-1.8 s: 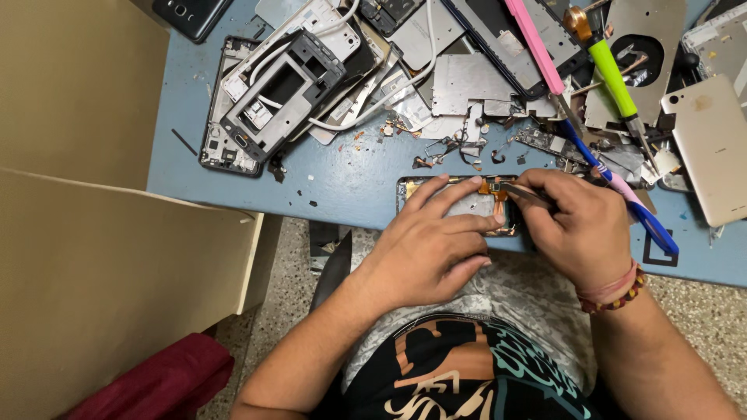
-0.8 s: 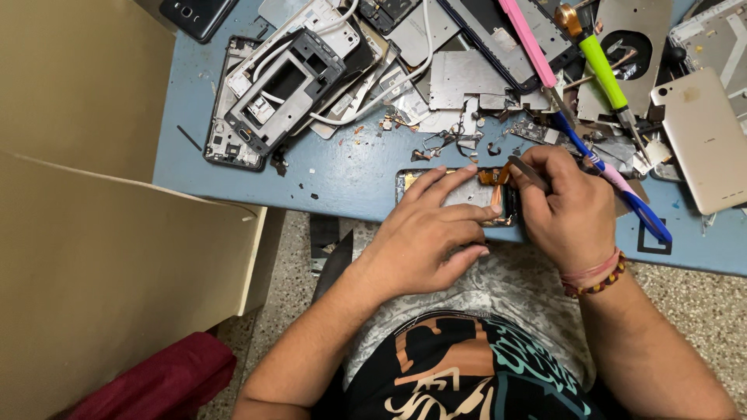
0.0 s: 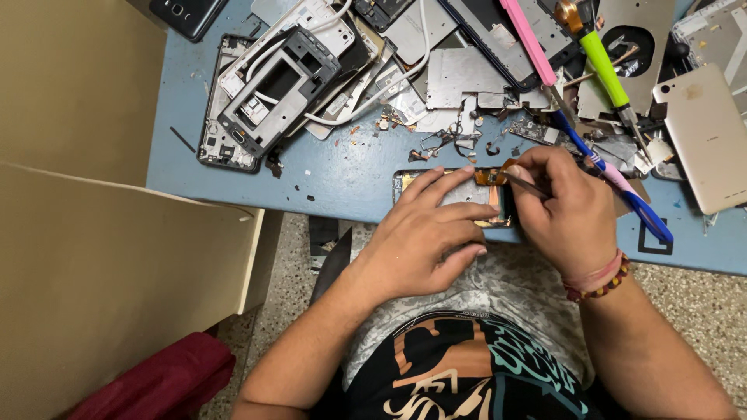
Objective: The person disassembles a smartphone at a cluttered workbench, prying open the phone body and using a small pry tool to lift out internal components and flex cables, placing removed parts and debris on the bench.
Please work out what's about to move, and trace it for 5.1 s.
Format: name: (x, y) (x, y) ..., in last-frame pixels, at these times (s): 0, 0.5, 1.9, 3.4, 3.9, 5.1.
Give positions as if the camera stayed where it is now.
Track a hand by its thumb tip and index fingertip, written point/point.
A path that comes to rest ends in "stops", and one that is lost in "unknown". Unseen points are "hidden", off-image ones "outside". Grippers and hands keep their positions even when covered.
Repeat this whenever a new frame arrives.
metal tweezers: (528, 187) (530, 179) (539, 170) (540, 156) (538, 158) (560, 161)
opened smartphone body: (454, 197) (469, 182) (461, 168) stops
orange flex cable: (491, 176) (502, 164) (506, 153) (508, 140) (506, 141) (523, 145)
left hand: (475, 252)/(472, 241) (485, 212)/(490, 198) (391, 206)/(374, 230) (365, 134)/(386, 134) (388, 151)/(379, 136) (358, 289)/(323, 270)
right hand: (511, 167)/(524, 157) (519, 164)/(528, 153) (522, 157)/(531, 149) (524, 144)/(532, 131) (522, 146)/(532, 132) (543, 158)/(552, 142)

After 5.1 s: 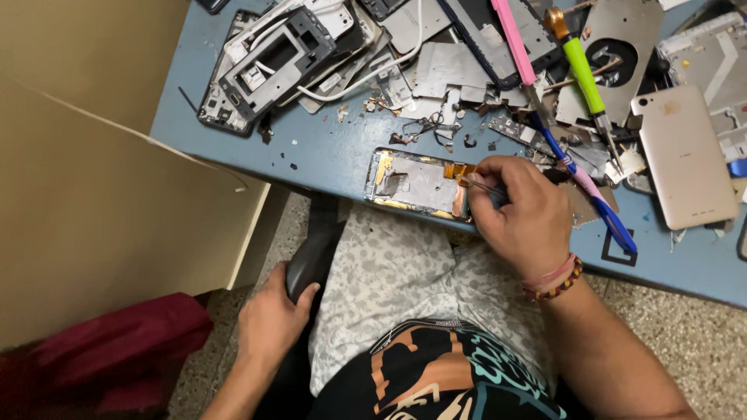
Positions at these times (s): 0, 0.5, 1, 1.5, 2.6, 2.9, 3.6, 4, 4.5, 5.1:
metal tweezers: (490, 190) (470, 191) (463, 191) (462, 188) (461, 185) (461, 185) (450, 195) (459, 192) (538, 214) (513, 218)
orange flex cable: (460, 171) (446, 175) stops
left hand: (313, 286)/(285, 263) (307, 287)/(280, 264) (303, 283)/(275, 262) (348, 277)/(343, 252) (428, 222)/(434, 186) (427, 222)/(434, 185) (427, 223)/(430, 195) (427, 221)/(433, 191) stops
right hand: (477, 185)/(484, 172) (460, 184)/(466, 175) (451, 180)/(460, 175) (453, 177)/(460, 172) (452, 171)/(458, 165) (452, 173)/(460, 167) (436, 193)/(443, 184) (450, 184)/(453, 181) (535, 220)/(515, 209) (466, 187)/(490, 194)

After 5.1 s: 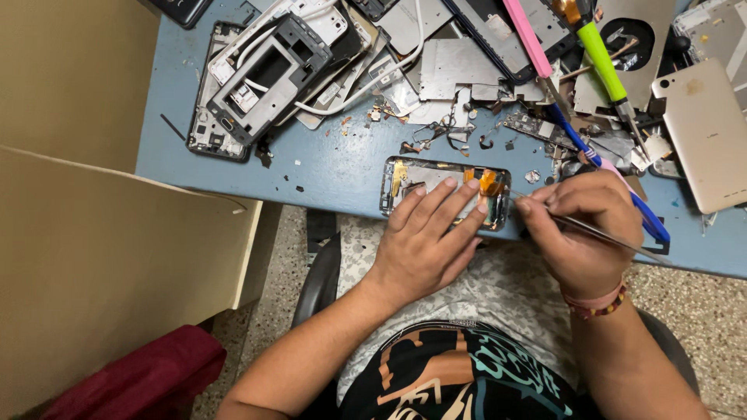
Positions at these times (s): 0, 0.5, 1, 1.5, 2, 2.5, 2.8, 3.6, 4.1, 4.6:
metal tweezers: (589, 231) (582, 229) (561, 229) (593, 246) (537, 194) (545, 206) (531, 204) (521, 213) (528, 207) (519, 213)
orange flex cable: (487, 182) (487, 182) (487, 182) (487, 182) (481, 180) (482, 181) (482, 181) (481, 176) (478, 178) (467, 177)
right hand: (522, 199)/(557, 205) (556, 208)/(562, 202) (509, 210)/(521, 205) (573, 229)/(550, 194) (482, 199)/(496, 177) (518, 177)/(531, 179) (506, 194)/(499, 185) (488, 188)/(494, 175) (496, 197)/(496, 177) (490, 183)/(491, 172)

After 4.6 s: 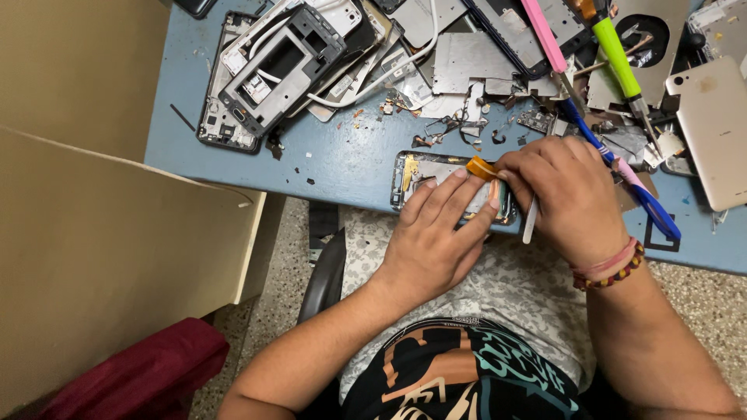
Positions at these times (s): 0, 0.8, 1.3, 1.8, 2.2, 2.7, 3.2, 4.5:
metal tweezers: (535, 205) (536, 206) (532, 202) (537, 202) stops
orange flex cable: (482, 169) (483, 171) (482, 171) (491, 173) (502, 178) (497, 179) (497, 176) hidden
left hand: (480, 236)/(493, 198) (481, 235)/(492, 199) (478, 235)/(490, 197) (484, 245)/(480, 201) (494, 215)/(494, 174) (496, 199)/(486, 182) (495, 198)/(486, 184) (500, 184)/(489, 175)
right hand: (505, 175)/(506, 164) (507, 176)/(507, 163) (503, 175)/(509, 164) (509, 180)/(518, 170) (509, 188)/(526, 173) (510, 190)/(519, 181) (511, 196)/(512, 185) (515, 202)/(511, 188)

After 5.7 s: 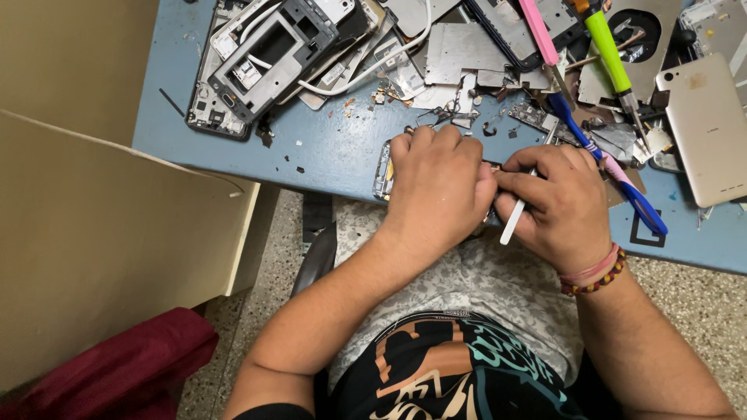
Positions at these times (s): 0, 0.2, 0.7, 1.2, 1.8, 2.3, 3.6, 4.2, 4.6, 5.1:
left hand: (487, 173)/(473, 164) (488, 172)/(474, 162) (489, 174)/(470, 164) (486, 173)/(468, 163) (482, 170)/(468, 162) (485, 175)/(471, 166) (478, 173)/(467, 164) (466, 207)/(466, 187) (466, 214)/(469, 184) (478, 199)/(472, 176)

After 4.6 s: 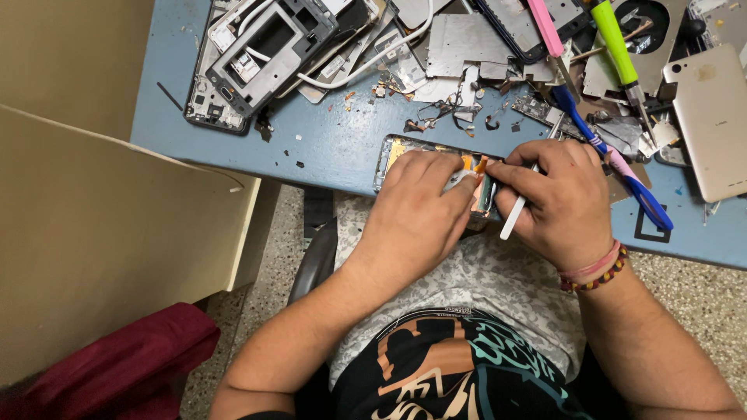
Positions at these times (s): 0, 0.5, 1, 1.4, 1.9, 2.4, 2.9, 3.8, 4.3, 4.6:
left hand: (469, 205)/(472, 175) (481, 190)/(475, 166) (475, 179)/(467, 168) (484, 174)/(472, 168) (477, 163)/(460, 164) (475, 164)/(460, 163) stops

